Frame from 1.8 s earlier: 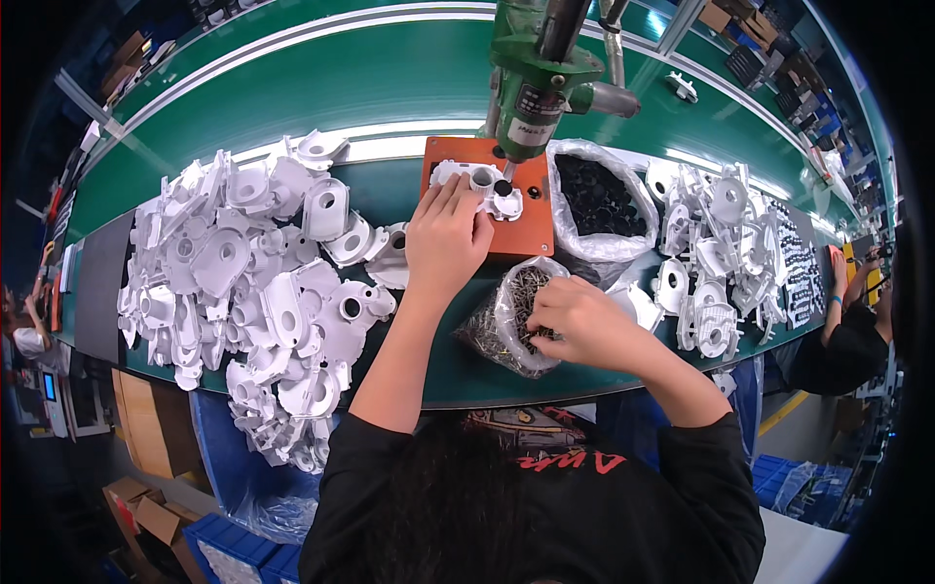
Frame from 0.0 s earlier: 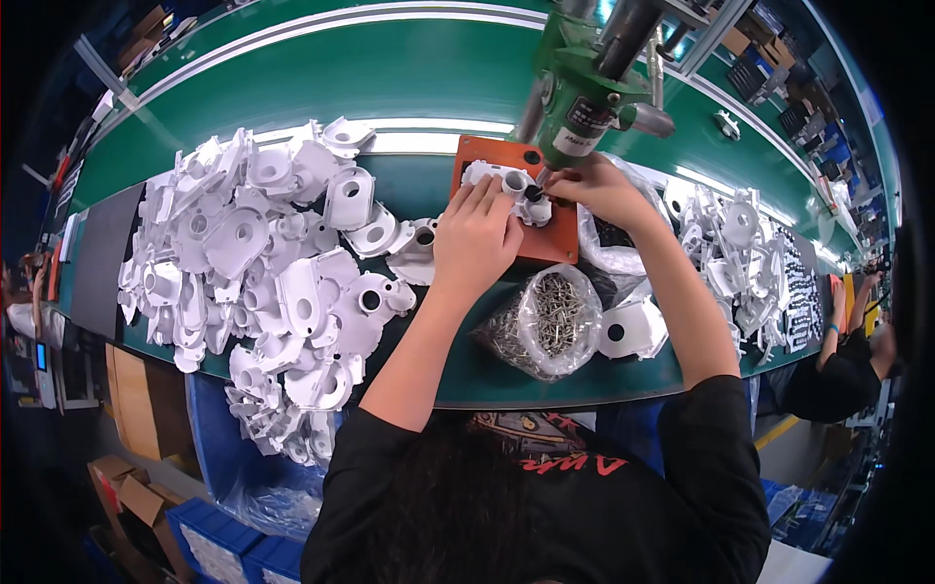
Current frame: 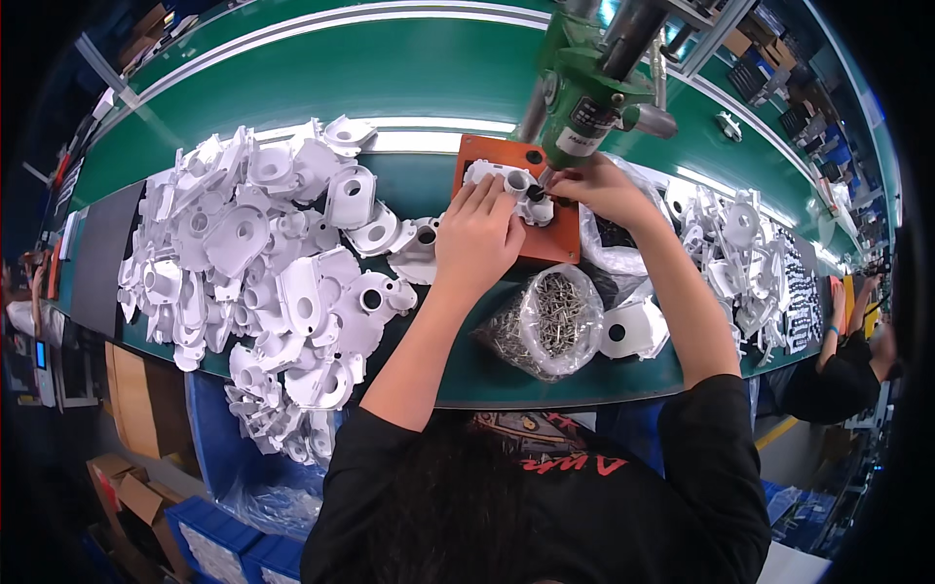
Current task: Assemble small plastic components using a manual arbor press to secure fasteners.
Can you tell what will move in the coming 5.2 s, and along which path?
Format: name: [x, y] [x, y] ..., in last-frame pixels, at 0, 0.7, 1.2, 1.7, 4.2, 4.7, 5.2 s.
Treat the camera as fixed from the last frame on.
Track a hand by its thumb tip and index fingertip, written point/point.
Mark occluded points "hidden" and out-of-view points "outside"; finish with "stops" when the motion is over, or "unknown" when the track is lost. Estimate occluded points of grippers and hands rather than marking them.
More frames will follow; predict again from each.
metal press lever: [657, 66] [657, 66] [657, 66] [657, 66] [699, 206] [681, 227] [682, 191]
white plastic housing with black cap: [510, 193] [509, 191] [510, 189] [516, 189] [506, 185] [528, 172] [505, 189]
right hand: [551, 192]/[547, 177] [544, 181]/[539, 176] [539, 188]/[537, 180] [537, 187]/[538, 184] [700, 488]/[754, 390] [626, 449]/[644, 408] [659, 433]/[649, 374]

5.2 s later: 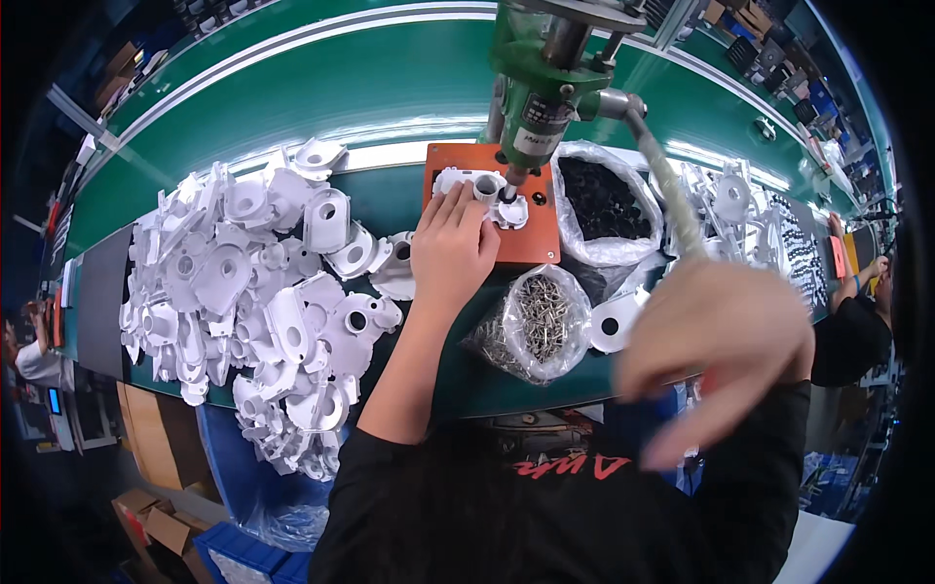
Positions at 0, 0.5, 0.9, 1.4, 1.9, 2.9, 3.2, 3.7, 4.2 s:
metal press lever: [669, 190] [640, 45] [647, 32] stops
white plastic housing with black cap: [482, 197] [505, 193] [507, 196] [499, 192] [498, 193] [457, 36] stops
white plastic cover with spout: [394, 266] [394, 266] [394, 266] [394, 266] [394, 266] [405, 270] [396, 219] [595, 346] [602, 348]
white plastic plate with round hole: [618, 321] [618, 321] [630, 329] [653, 323] [658, 318] [713, 324] [688, 338] [637, 369] [618, 356]
left hand: [488, 218]/[485, 203] [495, 214]/[493, 193] [497, 200]/[475, 166] [492, 182]/[464, 144] [482, 179]/[467, 177] [404, 259]/[395, 232] [386, 221]/[366, 201] [557, 329]/[561, 305] [568, 338]/[573, 306]
right hand: [650, 452]/[643, 385] [684, 57]/[668, 38] [614, 363]/[629, 298] [619, 341]/[649, 307] [622, 342]/[649, 315] [727, 340]/[705, 318] [707, 337]/[693, 313] [640, 325]/[624, 301] [612, 331]/[604, 290]

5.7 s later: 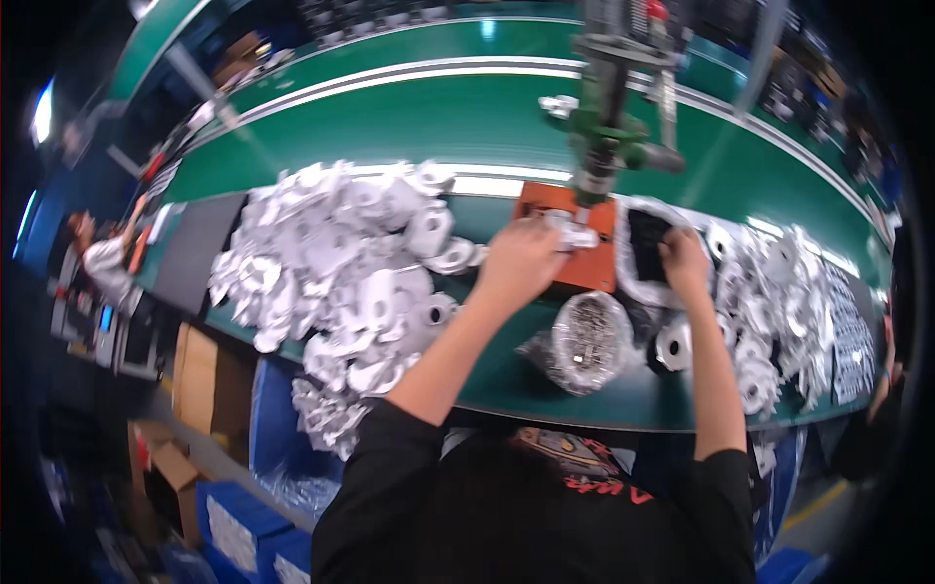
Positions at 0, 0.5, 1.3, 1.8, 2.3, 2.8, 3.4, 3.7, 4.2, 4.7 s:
white plastic cover with spout: [567, 232] [559, 225] [555, 225] [563, 227] [566, 225] [557, 225] stops
right hand: [662, 243]/[669, 240] [641, 230]/[645, 228] [577, 229]/[586, 225] [585, 318]/[586, 302] [572, 332]/[570, 322] [607, 274]/[617, 269] [580, 265]/[582, 255] [577, 267]/[580, 256] [586, 254]/[591, 243] [584, 230]/[586, 216]

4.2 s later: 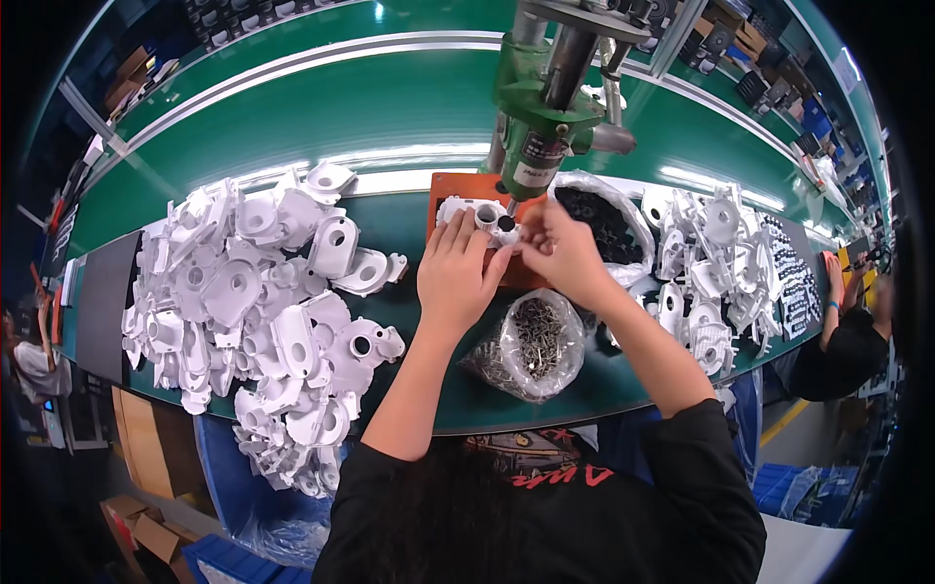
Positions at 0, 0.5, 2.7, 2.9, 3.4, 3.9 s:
metal press lever: [612, 88] [612, 88] [637, 217] [649, 235] [612, 80] [620, 74]
white plastic cover with spout: [479, 220] [481, 223] [455, 235] [493, 219] [486, 225] [442, 199]
left hand: [501, 247]/[484, 232] [496, 250]/[484, 229] [481, 258]/[455, 225] [502, 248]/[474, 206] [487, 233]/[465, 193] [459, 194]/[432, 183]
right hand: [519, 247]/[522, 233] [509, 217]/[510, 201] [674, 381]/[685, 344] [593, 445]/[616, 413] [640, 55]/[608, 49] [632, 357]/[630, 318]

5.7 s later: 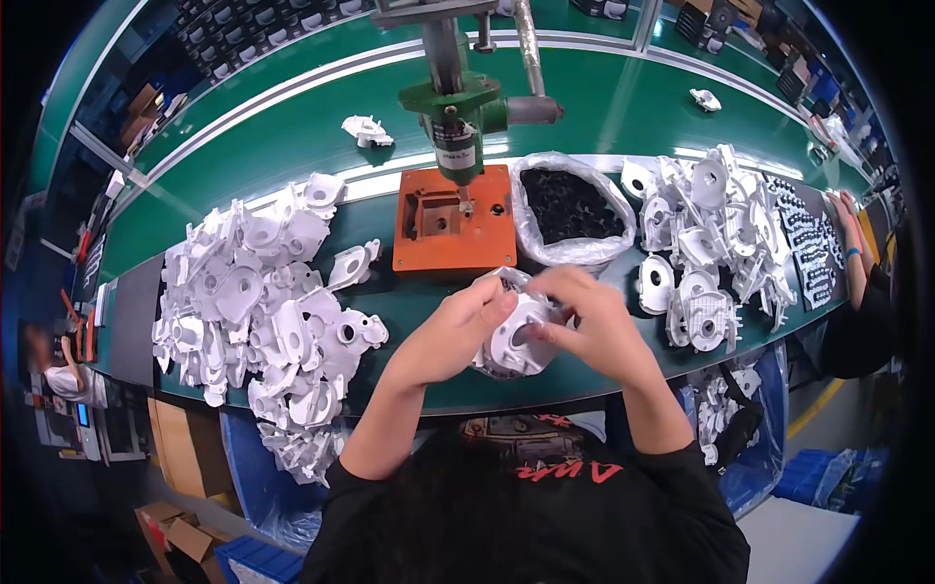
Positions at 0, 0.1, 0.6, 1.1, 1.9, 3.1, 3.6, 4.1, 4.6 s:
white plastic cover with spout: [504, 336] [508, 339] [512, 336] [456, 222] [451, 209] [444, 213] stops
small black plastic cap: hidden hidden hidden hidden [500, 204] [469, 209] stops
left hand: [509, 289]/[512, 310] [518, 309]/[505, 325] [489, 326]/[501, 300] [441, 256]/[435, 236] [447, 229]/[438, 221] [453, 229]/[446, 226] stops
right hand: [535, 332]/[536, 286] [530, 340]/[518, 301] [532, 338]/[537, 317] [576, 215]/[577, 200] [511, 194]/[508, 174] [519, 308]/[520, 296] [525, 305]/[527, 298] [482, 197]/[476, 186] [475, 200]/[478, 193]

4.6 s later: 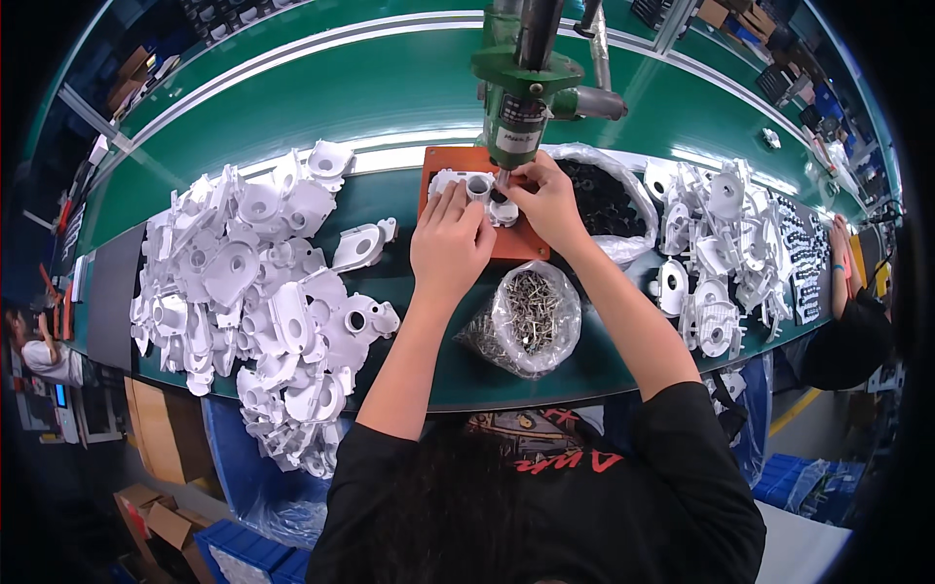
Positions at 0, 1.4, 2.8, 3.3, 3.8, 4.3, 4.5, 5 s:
white plastic cover with spout: [475, 197] [464, 201] [469, 199] [406, 88] [406, 88] [406, 88] [406, 88] hidden
white plastic cover with spout: [361, 245] [361, 245] [361, 245] [361, 245] [369, 227] [514, 284] [516, 305] [521, 233]
white plastic plate with round hole: [672, 288] [672, 288] [674, 280] [646, 266] [610, 255] [535, 300] [536, 314] [530, 249]
left hand: [479, 214]/[471, 209] [474, 222]/[465, 217] [478, 192]/[462, 170] [378, 184]/[362, 152] [341, 188]/[366, 181] [478, 237]/[509, 230] [485, 248]/[525, 250] [511, 271]/[501, 236]
right hand: [501, 186]/[504, 178] outside [643, 305]/[650, 288] [654, 284]/[673, 283] [635, 239]/[609, 229] [557, 275]/[529, 247] [540, 296]/[507, 276] [543, 273]/[546, 234]

